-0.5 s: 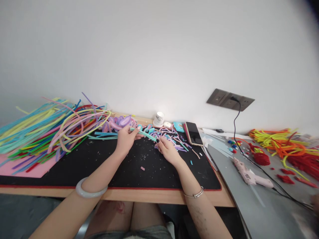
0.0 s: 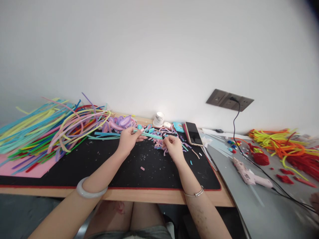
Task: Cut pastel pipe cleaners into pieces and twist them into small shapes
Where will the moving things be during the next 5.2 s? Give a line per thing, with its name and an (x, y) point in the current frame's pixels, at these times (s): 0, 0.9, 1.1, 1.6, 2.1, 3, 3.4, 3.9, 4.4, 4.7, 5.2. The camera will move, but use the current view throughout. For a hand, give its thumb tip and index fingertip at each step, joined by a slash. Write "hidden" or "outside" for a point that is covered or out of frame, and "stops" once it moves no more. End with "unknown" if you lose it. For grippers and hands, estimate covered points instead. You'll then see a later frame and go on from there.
mint green pipe cleaner: (149, 135) (147, 136) (147, 137) (154, 149) (154, 146) (155, 148) (154, 151) (155, 150) (155, 150) (157, 145) (158, 145)
left hand: (144, 130)/(141, 132) (149, 133)/(151, 138) (149, 132)/(150, 141) (153, 138)/(150, 146) (156, 148)/(151, 154) (155, 155)/(151, 159) (155, 159)/(150, 162) (156, 158)/(150, 162) (156, 156)/(152, 161) (158, 147)/(158, 154) (159, 148)/(156, 156)
right hand: (165, 139)/(165, 144) (161, 139)/(161, 146) (154, 145)/(157, 146) (152, 149)/(149, 147) (157, 144)/(156, 142) (159, 142)/(160, 143) (157, 143)/(156, 144) (156, 143)/(159, 144) (158, 142)/(161, 140) (161, 140)/(161, 137) (162, 140)/(162, 137)

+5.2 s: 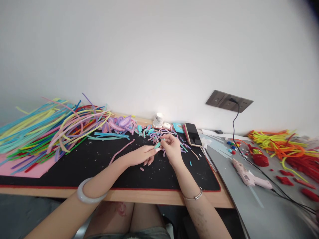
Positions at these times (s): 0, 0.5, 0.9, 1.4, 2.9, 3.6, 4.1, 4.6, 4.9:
mint green pipe cleaner: (157, 146) (157, 146) (158, 142) (152, 140) hidden (146, 134) (147, 136) (151, 138) (151, 137)
pink pipe cleaner: (123, 149) (123, 149) (123, 149) (123, 149) (129, 115) (153, 138) stops
left hand: (159, 149)/(155, 156) (159, 148)/(155, 156) (156, 143)/(153, 151) (155, 143)/(159, 141) unknown
right hand: (161, 141)/(162, 138) (161, 140)/(162, 138) (161, 140)/(164, 138) (157, 143)/(160, 145) (140, 121)/(135, 120) (157, 141)/(156, 143) (157, 141)/(156, 145) (157, 142)/(152, 141) (157, 143)/(153, 140)

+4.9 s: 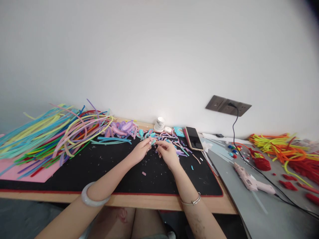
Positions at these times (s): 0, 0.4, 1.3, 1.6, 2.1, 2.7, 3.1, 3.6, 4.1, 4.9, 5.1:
mint green pipe cleaner: (153, 141) (154, 144) (154, 148) (154, 150) (154, 153) (155, 153) (157, 155) (157, 155) (156, 151) (153, 145) (153, 144)
pink pipe cleaner: (155, 143) (156, 142) (155, 139) (158, 143) (159, 146) (159, 148) (159, 150) (159, 150) (161, 146) (160, 143) (160, 143)
right hand: (159, 148)/(154, 144) (157, 146)/(160, 144) (162, 142)/(161, 141) (162, 141)/(161, 141) (163, 141)/(162, 140) (162, 143)/(161, 139) (162, 143)/(161, 143) (160, 145)/(158, 143) (166, 140)/(166, 141) stops

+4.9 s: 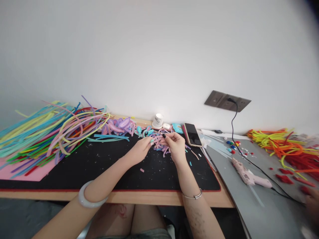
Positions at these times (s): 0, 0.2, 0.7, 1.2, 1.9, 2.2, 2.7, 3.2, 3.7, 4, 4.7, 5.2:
right hand: (165, 135)/(166, 136) (165, 136)/(166, 137) (164, 136)/(166, 138) (161, 139)/(162, 140) (161, 141)/(159, 143) (161, 140)/(159, 143) (160, 140)/(158, 141) (160, 140)/(158, 141) (161, 139)/(159, 138) (161, 139)/(159, 139) (159, 141)/(158, 143) (158, 140)/(156, 140)

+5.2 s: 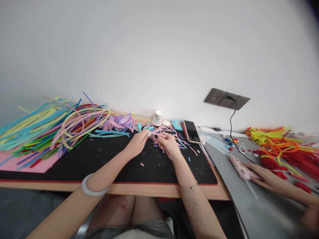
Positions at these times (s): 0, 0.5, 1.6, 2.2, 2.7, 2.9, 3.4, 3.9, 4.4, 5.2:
mint green pipe cleaner: (149, 134) (151, 141) (147, 146) (146, 148) (145, 148) hidden hidden hidden (147, 145) (150, 139)
left hand: (151, 134)/(151, 139) (153, 134)/(156, 144) (155, 139)/(154, 147) (156, 141)/(156, 147) (156, 142)/(155, 147) (155, 140)/(153, 146) (154, 139)/(153, 144) (154, 135)/(154, 141) (155, 137)/(154, 141) (154, 135)/(152, 137)
right hand: (157, 136)/(156, 135) (158, 135)/(159, 138) (157, 137)/(158, 139) (158, 136)/(159, 139) (158, 136)/(159, 139) (157, 137)/(156, 136) (159, 135)/(159, 141) (157, 137)/(158, 142) (156, 136)/(159, 144) (158, 134)/(162, 143)

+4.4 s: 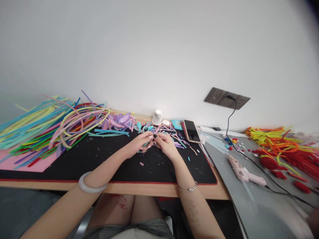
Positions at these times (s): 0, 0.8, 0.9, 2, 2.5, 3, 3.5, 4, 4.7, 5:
left hand: (154, 137)/(154, 141) (153, 134)/(151, 137) (154, 135)/(152, 137) (155, 141)/(155, 142) (151, 137)/(153, 132) (151, 137)/(154, 133) (151, 138)/(152, 138) (151, 135)/(150, 141) (150, 131)/(149, 137) (150, 131)/(150, 138)
right hand: (156, 136)/(158, 144) (157, 134)/(161, 142) (157, 134)/(161, 142) (158, 133)/(159, 140) (159, 132)/(157, 137) (158, 135)/(156, 140) (158, 138)/(152, 137) (157, 138)/(149, 135) (155, 135)/(157, 139) (155, 135)/(157, 139)

